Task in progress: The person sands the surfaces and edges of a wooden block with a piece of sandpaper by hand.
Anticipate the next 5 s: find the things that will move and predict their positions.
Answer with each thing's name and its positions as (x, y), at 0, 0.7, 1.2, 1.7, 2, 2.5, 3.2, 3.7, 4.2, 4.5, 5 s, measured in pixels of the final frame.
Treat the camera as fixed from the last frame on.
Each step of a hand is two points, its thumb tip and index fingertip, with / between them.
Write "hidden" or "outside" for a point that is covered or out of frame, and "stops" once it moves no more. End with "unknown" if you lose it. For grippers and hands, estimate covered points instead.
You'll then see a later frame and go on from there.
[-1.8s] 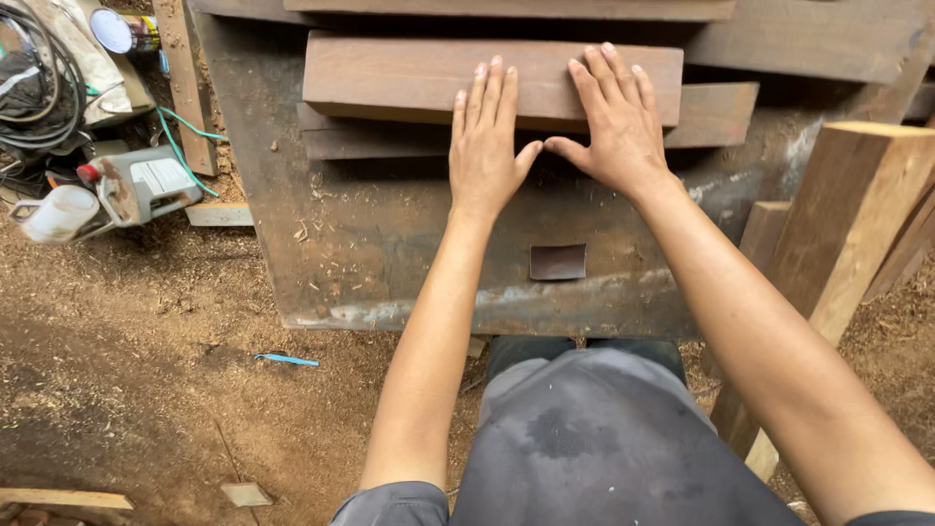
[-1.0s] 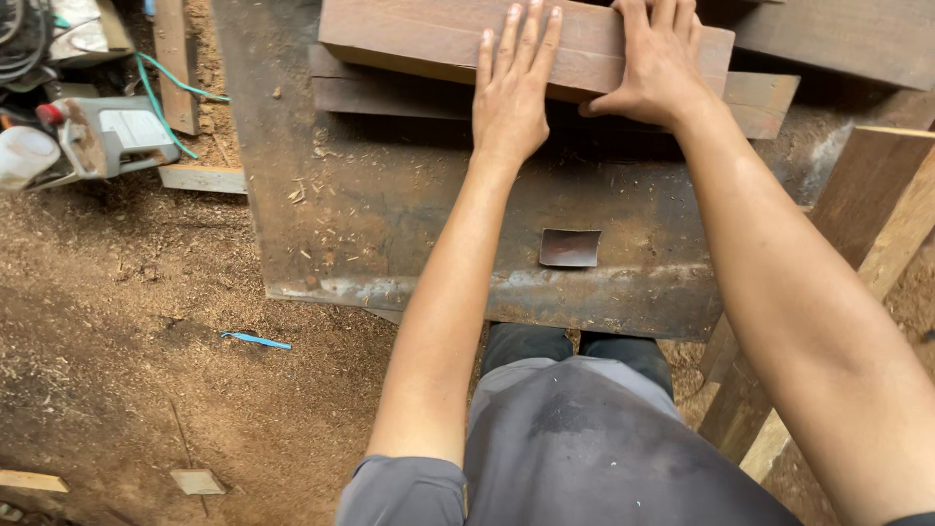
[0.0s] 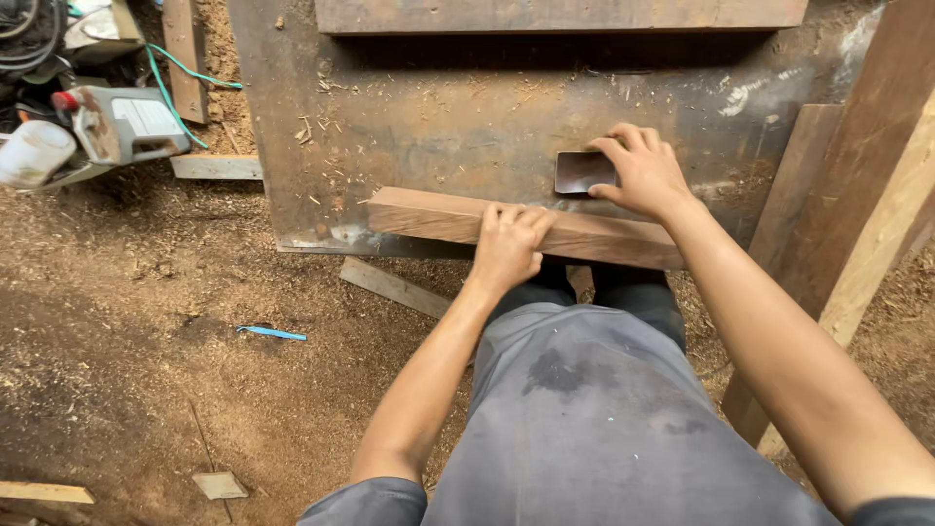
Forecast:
reddish-brown wooden block: (526, 229) (512, 207) (538, 204) (551, 208) (543, 212) (539, 220) (534, 225) (540, 219) (538, 224) (542, 224) (532, 235)
dark piece of sandpaper: (586, 172) (572, 221) (585, 244) (547, 243) (512, 245) (491, 247) (477, 265) (496, 252) (504, 252) (455, 252) (401, 243)
left hand: (535, 251)/(551, 213) (533, 221)/(546, 190) (524, 206)/(541, 182) (487, 228)/(492, 190) (471, 224)/(489, 193) (469, 233)/(484, 198) (502, 258)/(495, 203) (497, 249)/(488, 205) (443, 251)/(434, 205) (432, 237)/(434, 203) (398, 230)/(396, 191)
right hand: (594, 187)/(600, 142) (591, 207)/(588, 182) (574, 245)/(582, 178) (574, 239)/(558, 176) (543, 244)/(539, 178) (520, 240)/(512, 180) (503, 263)/(516, 198) (525, 257)/(520, 207) (522, 252)/(513, 198) (494, 246)/(477, 193) (457, 240)/(444, 189)

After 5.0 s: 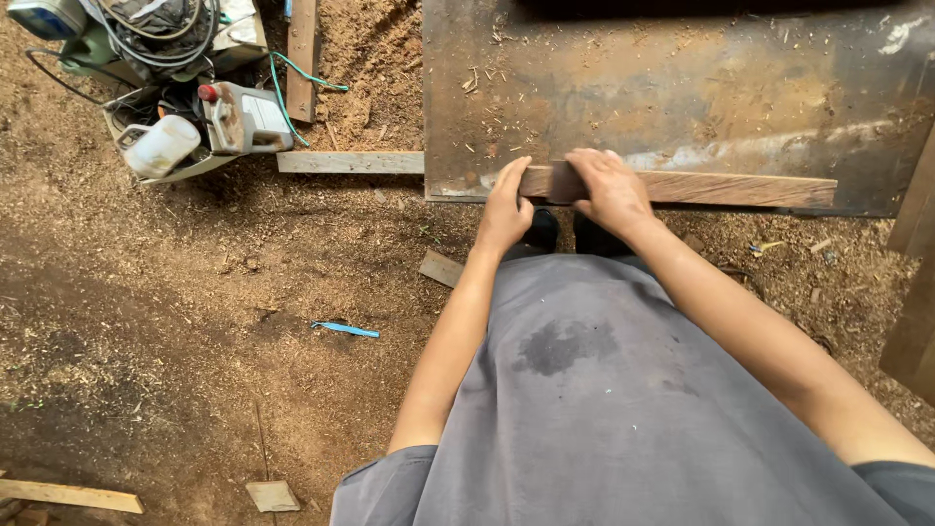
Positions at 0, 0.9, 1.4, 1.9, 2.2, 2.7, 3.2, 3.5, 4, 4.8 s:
reddish-brown wooden block: (672, 187) (666, 181) (671, 183) (673, 183) (673, 182) (669, 180) (664, 181) (655, 181) (649, 175) (639, 175)
dark piece of sandpaper: (570, 181) (536, 175) (566, 181) (572, 180) (577, 179) (587, 176) (607, 182) (656, 176) (667, 171) (681, 172)
left hand: (523, 196)/(528, 155) (521, 199)/(514, 154) (518, 199)/(516, 160) (520, 202)/(517, 164) (538, 211)/(532, 153) (550, 209)/(559, 157) (570, 208)/(581, 151) (597, 212)/(621, 154) (630, 213)/(657, 151) (646, 220)/(666, 147)
right hand: (579, 206)/(573, 154) (550, 198)/(537, 144) (575, 206)/(562, 153) (582, 205)/(572, 148) (585, 204)/(576, 148) (597, 203)/(598, 145) (622, 206)/(618, 156) (662, 202)/(662, 149) (673, 199)/(673, 147) (691, 197)/(688, 146)

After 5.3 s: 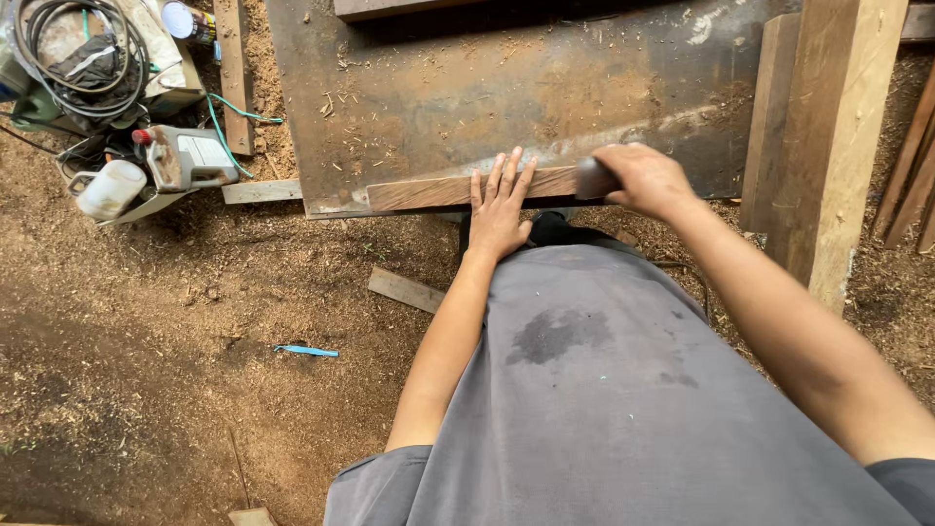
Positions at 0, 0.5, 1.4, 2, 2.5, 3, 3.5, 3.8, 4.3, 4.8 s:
dark piece of sandpaper: (596, 178) (628, 174) (615, 175) (593, 176) (592, 173) (596, 175) (577, 176) (582, 178) (553, 179) (460, 189)
left hand: (527, 225)/(533, 160) (529, 219)/(534, 157) (528, 221)/(533, 159) (553, 221)/(542, 156) (572, 199)/(580, 145) (583, 201)/(581, 146) (565, 202)/(563, 152) (568, 203)/(569, 155) (543, 202)/(538, 156) (455, 213)/(447, 166)
right hand: (605, 201)/(595, 155) (639, 193)/(629, 150) (620, 201)/(611, 154) (600, 198)/(587, 151) (597, 201)/(595, 140) (605, 195)/(599, 150) (588, 198)/(583, 153) (592, 199)/(587, 154) (564, 203)/(557, 159) (475, 209)/(465, 171)

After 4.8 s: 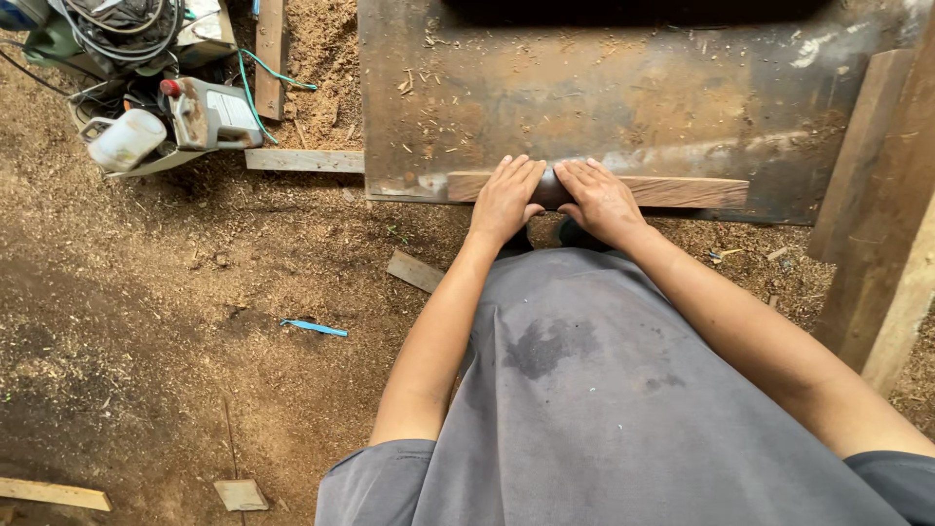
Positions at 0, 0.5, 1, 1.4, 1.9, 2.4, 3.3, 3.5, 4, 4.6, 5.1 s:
dark piece of sandpaper: (551, 186) (467, 191) (565, 191) (656, 194) (671, 158) (718, 168) (632, 166) (659, 170) (657, 182) (548, 167) (538, 153)
left hand: (539, 210)/(542, 160) (462, 216)/(459, 166) (539, 222)/(536, 159) (602, 222)/(619, 178) (610, 191)/(617, 147) (611, 202)/(620, 156) (575, 233)/(589, 189) (546, 228)/(558, 187) (516, 234)/(530, 192) (496, 215)/(493, 168) (476, 216)/(480, 167)
right hand: (564, 209)/(561, 167) (483, 214)/(473, 167) (580, 214)/(575, 166) (660, 217)/(661, 167) (670, 182)/(672, 155) (700, 183)/(703, 167) (627, 185)/(633, 172) (638, 185)/(645, 174) (631, 187)/(638, 181) (539, 186)/(544, 177) (526, 172)/(530, 163)

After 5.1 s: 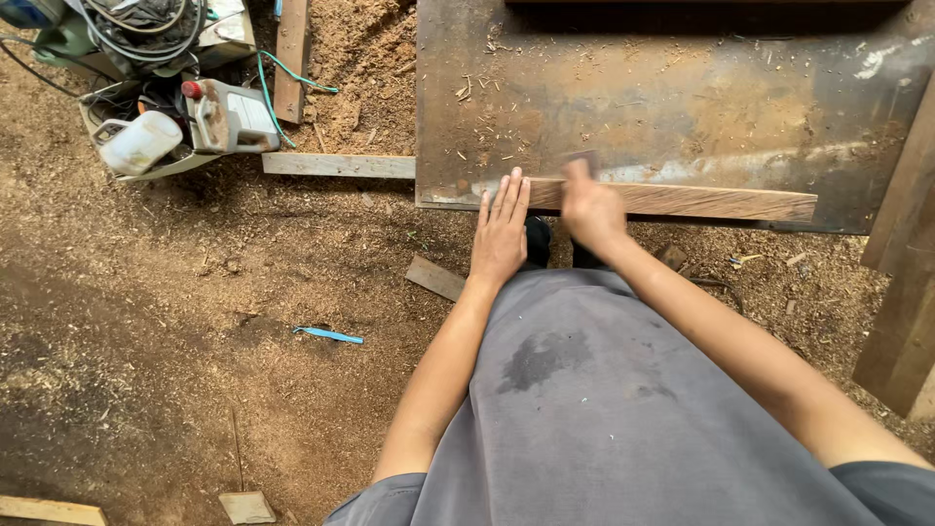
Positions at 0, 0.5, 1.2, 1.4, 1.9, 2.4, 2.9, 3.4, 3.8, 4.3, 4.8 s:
dark piece of sandpaper: (581, 164) (550, 168) (569, 158) (536, 176) (593, 164) (576, 179) (650, 168) (603, 185) (647, 176) (631, 191) (615, 189)
left hand: (515, 227)/(524, 177) (531, 228)/(506, 175) (529, 222)/(506, 173) (527, 217)/(498, 164) (535, 220)/(541, 168) (531, 211)/(540, 170) (548, 231)/(561, 185) (543, 231)/(571, 187) (556, 236)/(588, 195) stops
right hand: (569, 183)/(572, 174) (535, 186)/(542, 171) (545, 182)/(546, 168) (545, 195)/(538, 178) (585, 189)/(583, 176) (573, 200)/(576, 191) (622, 180)/(625, 178) (608, 206)/(601, 197) (635, 200)/(630, 193) (637, 213)/(634, 209) (622, 211)/(615, 207)

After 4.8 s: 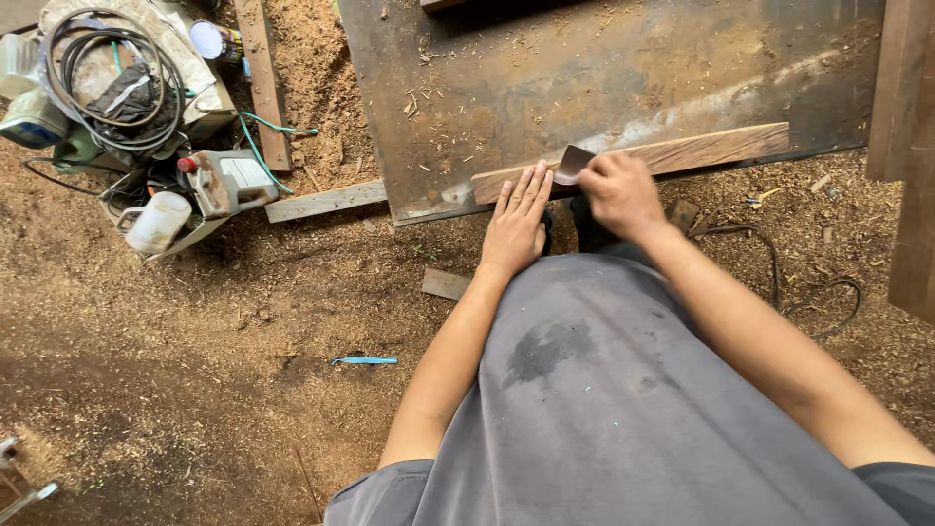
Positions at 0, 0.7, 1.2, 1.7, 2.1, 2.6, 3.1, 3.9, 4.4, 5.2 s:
reddish-brown wooden block: (631, 161) (631, 162) (627, 161) (618, 160) (603, 161) (584, 166) (572, 172) (562, 172) (577, 170) (605, 163)
dark piece of sandpaper: (576, 164) (582, 170) (634, 143) (593, 168) (612, 160) (657, 148) (627, 167) (686, 152) (649, 162) (641, 151)
left hand: (536, 227)/(547, 172) (538, 227)/(547, 170) (542, 230)/(544, 169) (549, 228)/(557, 168) (553, 225)/(560, 167) (570, 218)/(582, 160) (572, 219)/(586, 159) (590, 213)/(616, 155) (585, 214)/(601, 154) (573, 216)/(576, 157)
right hand: (588, 184)/(580, 181) (597, 185)/(590, 183) (628, 163)/(624, 164) (607, 193)/(599, 186) (624, 179)/(619, 173) (655, 169)/(654, 168) (640, 187)/(638, 184) (688, 172)/(688, 172) (659, 186)/(653, 181) (653, 173)/(650, 170)

